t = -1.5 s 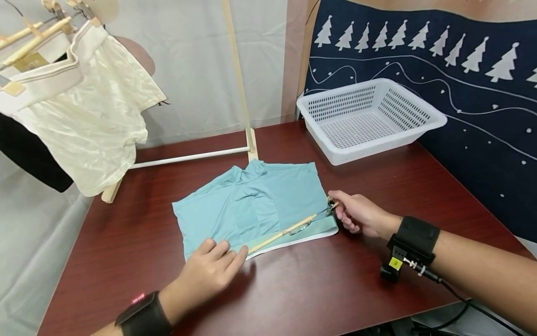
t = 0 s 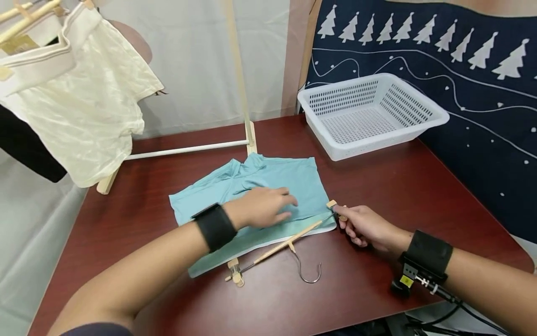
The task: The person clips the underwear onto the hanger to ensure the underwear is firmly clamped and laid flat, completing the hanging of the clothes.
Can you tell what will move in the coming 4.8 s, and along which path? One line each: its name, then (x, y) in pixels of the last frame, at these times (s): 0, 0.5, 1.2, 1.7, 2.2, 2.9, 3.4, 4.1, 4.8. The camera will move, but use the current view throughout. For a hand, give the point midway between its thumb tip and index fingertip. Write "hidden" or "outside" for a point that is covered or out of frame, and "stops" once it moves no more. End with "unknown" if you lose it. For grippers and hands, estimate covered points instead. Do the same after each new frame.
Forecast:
left hand: (297, 213) (333, 217) (334, 223) (321, 211) (321, 205) (322, 206) (320, 199) (210, 240) (197, 261)
right hand: (341, 220) (344, 222) (346, 222) (342, 220) (341, 223) (334, 222) (336, 223) (250, 266) (239, 270)

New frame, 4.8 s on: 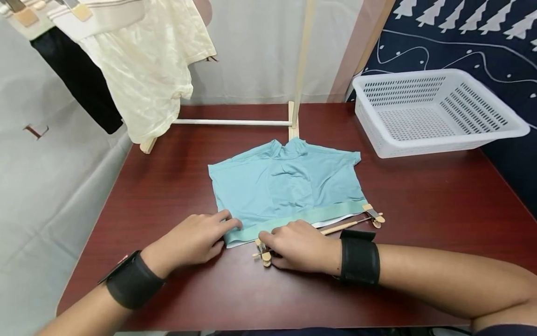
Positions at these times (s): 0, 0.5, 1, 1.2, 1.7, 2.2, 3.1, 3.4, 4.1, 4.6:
light blue boxer briefs: (288, 189) (285, 185) (286, 183) (286, 183) (286, 183) (286, 183) (286, 189) (286, 184) (186, 138) (163, 45)
wooden clip hanger: (322, 232) (320, 228) (320, 225) (320, 223) (318, 220) (316, 232) (318, 231) (310, 225) (187, 62) outside
left hand: (233, 236) (231, 238) (233, 228) (237, 230) (238, 229) (237, 235) (263, 236) (255, 224) (146, 103) outside
right hand: (274, 253) (269, 249) (266, 243) (266, 239) (264, 232) (272, 231) (298, 36) stops

